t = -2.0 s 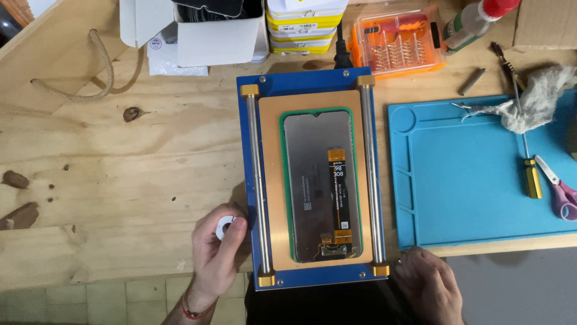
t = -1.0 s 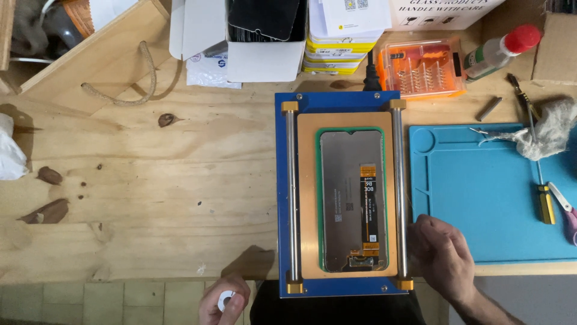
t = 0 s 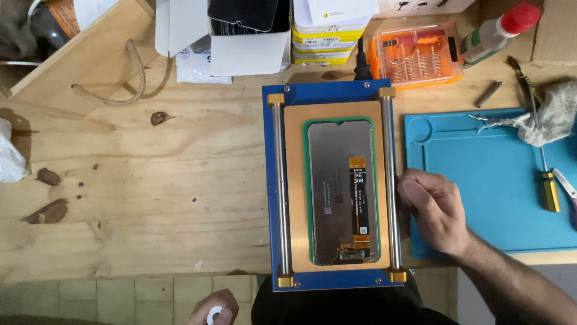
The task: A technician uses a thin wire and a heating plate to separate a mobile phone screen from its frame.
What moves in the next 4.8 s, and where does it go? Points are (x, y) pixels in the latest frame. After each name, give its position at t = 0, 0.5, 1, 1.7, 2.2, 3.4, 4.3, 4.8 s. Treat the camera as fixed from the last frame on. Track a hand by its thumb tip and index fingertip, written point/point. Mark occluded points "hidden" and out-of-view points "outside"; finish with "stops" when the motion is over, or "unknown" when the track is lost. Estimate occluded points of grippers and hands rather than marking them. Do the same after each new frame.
white spool of thin cutting wire: (223, 298) (224, 298) (235, 261) (245, 214) (249, 243) hidden hidden (231, 295)
right hand: (409, 186)/(413, 211) (426, 227)/(429, 251) (418, 269)/(427, 293) (411, 289)/(415, 311) (446, 267)/(455, 290) (431, 191)/(439, 216) (410, 208)/(413, 233) (417, 261)/(415, 281)

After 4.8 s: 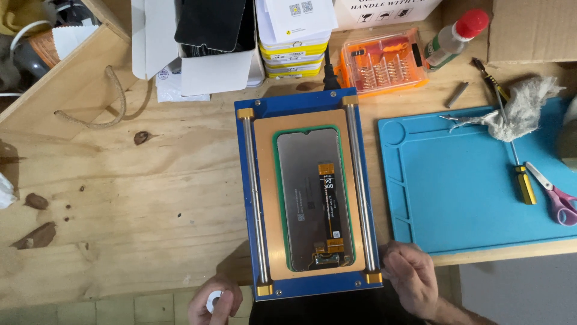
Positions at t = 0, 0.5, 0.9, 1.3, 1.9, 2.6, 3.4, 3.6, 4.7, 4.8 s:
white spool of thin cutting wire: (215, 302) (215, 260) (225, 229) (231, 231) (230, 257) (218, 297) outside (207, 323) (208, 288) (213, 275)
left hand: (228, 288)/(233, 304) (228, 250)/(232, 264) (243, 220)/(244, 234) (246, 221)/(248, 236) (244, 247)/(249, 259) (234, 286)/(238, 292) outside (222, 317)/outside (222, 279)/(229, 288) (224, 266)/(233, 276)
right hand: (395, 256)/(396, 277) (398, 289)/(399, 308) (388, 312)/(397, 321) (416, 283)/(398, 297) (423, 237)/(430, 259) (398, 207)/(408, 230) (383, 190)/(389, 213) (387, 198)/(392, 222) (399, 268)/(405, 292) (405, 280)/(411, 303)

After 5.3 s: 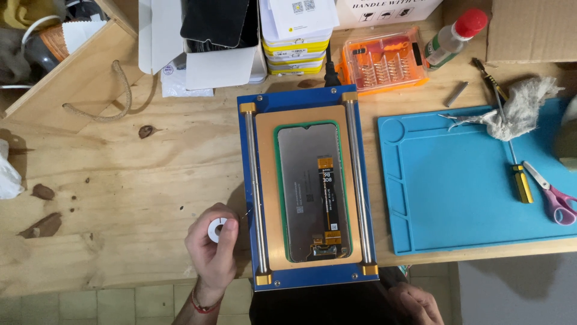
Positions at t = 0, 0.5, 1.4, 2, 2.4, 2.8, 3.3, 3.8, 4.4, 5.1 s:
white spool of thin cutting wire: (218, 230) (224, 223) (225, 259) (209, 280) (207, 290) (206, 303) (205, 308) (207, 314) (209, 308) (213, 303)
left hand: (233, 219)/(238, 226) (239, 213)/(243, 225) (237, 249)/(241, 262) (221, 268)/(223, 282) (218, 279)/(223, 288) (217, 293)/(221, 302) (217, 300)/(219, 313) (222, 306)/(220, 319) (223, 303)/(225, 314) (228, 300)/(234, 308)
right hand: (401, 292)/(407, 312) (407, 278)/(412, 301) (391, 263)/(407, 258) (418, 244)/(433, 263) (406, 244)/(421, 260) (404, 224)/(414, 243) (388, 200)/(400, 222) (374, 188)/(388, 211) (380, 203)/(386, 223) (385, 245)/(384, 267)

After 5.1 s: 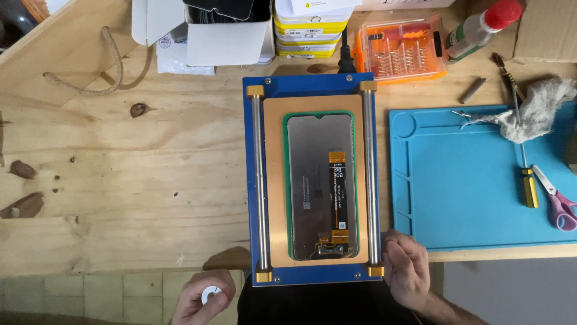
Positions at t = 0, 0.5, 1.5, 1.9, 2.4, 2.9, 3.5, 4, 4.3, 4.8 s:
white spool of thin cutting wire: (211, 295) (213, 283) (225, 217) (230, 211) (232, 212) (234, 218) (235, 232) (226, 251) (222, 263) (197, 266)
left hand: (228, 292)/(233, 301) (229, 279)/(233, 292) (243, 209)/(243, 216) (249, 203)/(248, 212) (252, 205)/(249, 214) (247, 210)/(252, 222) (247, 225)/(253, 233) (239, 241)/(244, 253) (234, 255)/(235, 265) (209, 261)/(219, 268)
right hand: (393, 244)/(389, 265) (390, 270)/(392, 293) (395, 294)/(393, 313) (396, 304)/(408, 322) (413, 290)/(400, 305) (415, 268)/(408, 292) (415, 263)/(417, 283) (419, 266)/(437, 275) (407, 247)/(430, 257) (480, 227)/(476, 254)

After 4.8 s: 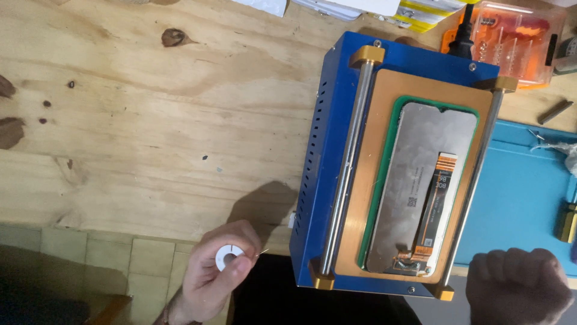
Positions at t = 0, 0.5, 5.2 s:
white spool of thin cutting wire: (230, 258) (221, 277) (246, 186)
left hand: (248, 256)/(254, 263) (243, 282)/(243, 292) (252, 195)/(222, 185)
right hand: (541, 264)/(522, 287) (556, 261)/(543, 282) unknown

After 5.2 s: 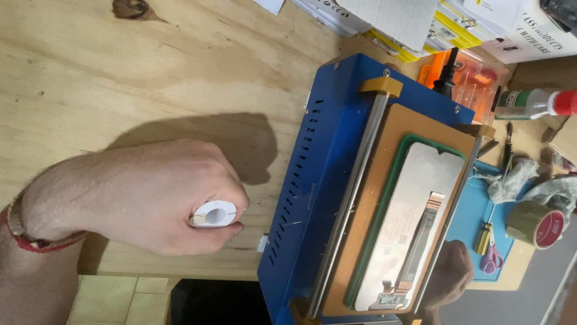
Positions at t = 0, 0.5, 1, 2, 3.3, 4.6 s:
white spool of thin cutting wire: (215, 214) (224, 210) (200, 207) (191, 301) (175, 309) (127, 246)
left hand: (221, 224)/(184, 214) (225, 218)/(190, 210) (239, 224)/(199, 237) (225, 281)/(206, 308) (208, 290)/(192, 311) (201, 240)/(158, 249)

